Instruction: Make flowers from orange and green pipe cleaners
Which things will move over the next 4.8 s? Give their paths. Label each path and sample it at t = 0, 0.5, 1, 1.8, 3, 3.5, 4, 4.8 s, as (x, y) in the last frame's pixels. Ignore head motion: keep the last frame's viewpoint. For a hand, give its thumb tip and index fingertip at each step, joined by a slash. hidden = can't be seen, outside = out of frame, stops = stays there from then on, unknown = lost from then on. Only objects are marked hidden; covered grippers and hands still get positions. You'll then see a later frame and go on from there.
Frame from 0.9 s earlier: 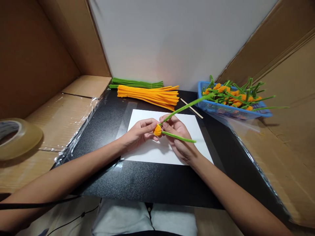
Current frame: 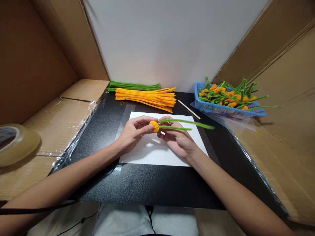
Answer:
left hand: (156, 126)/(156, 120) (158, 132)/(157, 130) (161, 135)/(151, 131) (154, 131)/(155, 130) (157, 132)/(153, 122) (158, 134)/(157, 132) (156, 133)/(157, 134) (156, 127)/(155, 127)
right hand: (159, 129)/(161, 123) (159, 130)/(163, 131) (155, 128)/(158, 131) (160, 121)/(160, 122) (160, 125)/(157, 121) (156, 127)/(157, 129) (156, 127)/(155, 127) (159, 124)/(156, 125)

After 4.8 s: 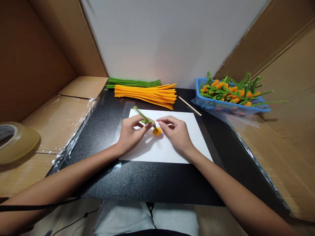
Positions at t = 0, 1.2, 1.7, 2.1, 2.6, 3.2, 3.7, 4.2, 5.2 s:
orange pipe cleaner flower with green stem: (155, 127) (153, 122) (156, 122) (158, 123) (155, 121) stops
left hand: (156, 124)/(155, 124) (155, 122)/(152, 122) (158, 128)/(156, 121) (158, 128)/(155, 125) (157, 125)/(154, 122) (157, 124)/(151, 116) (156, 125)/(155, 121) stops
right hand: (159, 121)/(156, 122) (154, 127)/(151, 124) (159, 121)/(159, 120) (158, 122)/(164, 112) (155, 125)/(151, 124) (157, 123)/(157, 121) (159, 122)/(157, 123) (160, 123)/(154, 124) (156, 124)/(156, 121)

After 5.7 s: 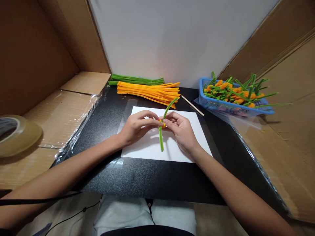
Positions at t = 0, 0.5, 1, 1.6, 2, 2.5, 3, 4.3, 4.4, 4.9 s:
left hand: (158, 126)/(162, 127) (157, 124)/(155, 124) (164, 124)/(158, 125) (157, 123)/(156, 126) (157, 122)/(158, 124) (159, 125)/(161, 127) (160, 119)/(155, 119) (158, 121)/(156, 120) stops
right hand: (161, 119)/(162, 119) (158, 126)/(157, 119) (163, 119)/(158, 121) (160, 120)/(157, 123) (160, 118)/(159, 121) (161, 115)/(160, 120) (159, 120)/(158, 119) (164, 116)/(167, 109) (163, 117)/(166, 110) (162, 118)/(170, 112)

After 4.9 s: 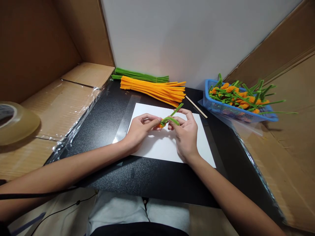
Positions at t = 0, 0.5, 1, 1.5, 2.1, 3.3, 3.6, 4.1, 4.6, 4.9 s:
left hand: (163, 118)/(159, 120) (165, 117)/(161, 119) (165, 122)/(160, 119) (163, 121)/(159, 116) (163, 121)/(158, 116) (162, 128)/(159, 132) (165, 121)/(160, 121) (161, 127)/(165, 127) (166, 124)/(160, 123) (169, 124)/(162, 123)
right hand: (166, 117)/(174, 112) (167, 117)/(166, 108) (166, 119)/(160, 115) (164, 119)/(163, 111) (166, 122)/(159, 121) (161, 123)/(165, 133) (162, 122)/(162, 116) (163, 121)/(161, 122) (163, 124)/(163, 120) (164, 120)/(164, 122)

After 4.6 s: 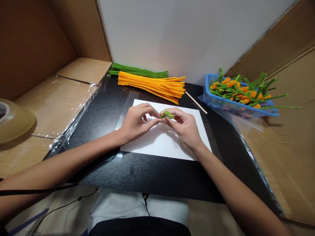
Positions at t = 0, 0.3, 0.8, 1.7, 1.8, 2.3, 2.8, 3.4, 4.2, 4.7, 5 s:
orange pipe cleaner flower with green stem: (163, 116) (166, 116) (165, 116) (162, 118) (162, 119) (163, 123) (162, 122) (165, 117) (166, 119) (170, 125) (168, 124)
left hand: (165, 120)/(159, 119) (168, 120)/(161, 119) (167, 121)/(162, 123) (160, 118)/(159, 117) (161, 119)/(159, 119) (161, 125)/(160, 128) (159, 126)/(160, 128) (164, 122)/(163, 118) (163, 123)/(164, 119) (169, 130)/(166, 124) (168, 134)/(165, 123)
right hand: (162, 120)/(162, 116) (163, 116)/(163, 118) (164, 116)/(165, 120) (161, 117)/(160, 117) (162, 116)/(161, 117) (161, 122)/(162, 125) (160, 123)/(162, 123) (165, 116)/(166, 114) (164, 113)/(165, 117) (170, 121)/(174, 123) (166, 118)/(169, 125)

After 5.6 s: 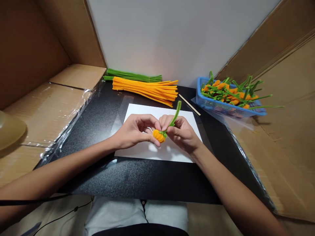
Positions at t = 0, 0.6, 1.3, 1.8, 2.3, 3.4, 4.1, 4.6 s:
orange pipe cleaner flower with green stem: (163, 134) (159, 123) (157, 124) (156, 119) (158, 119) (159, 116) (158, 121) (160, 121)
left hand: (165, 145)/(158, 132) (162, 135)/(155, 123) (158, 128)/(154, 125) (156, 125)/(153, 118) (152, 121)/(155, 118) (158, 118)/(154, 117) (159, 122)/(153, 119) (158, 121)/(155, 118)
right hand: (166, 129)/(164, 131) (159, 124)/(161, 121) (162, 121)/(161, 128) (154, 128)/(154, 120) (159, 126)/(158, 117) (159, 123)/(166, 109) (155, 127)/(154, 121) (158, 125)/(160, 123)

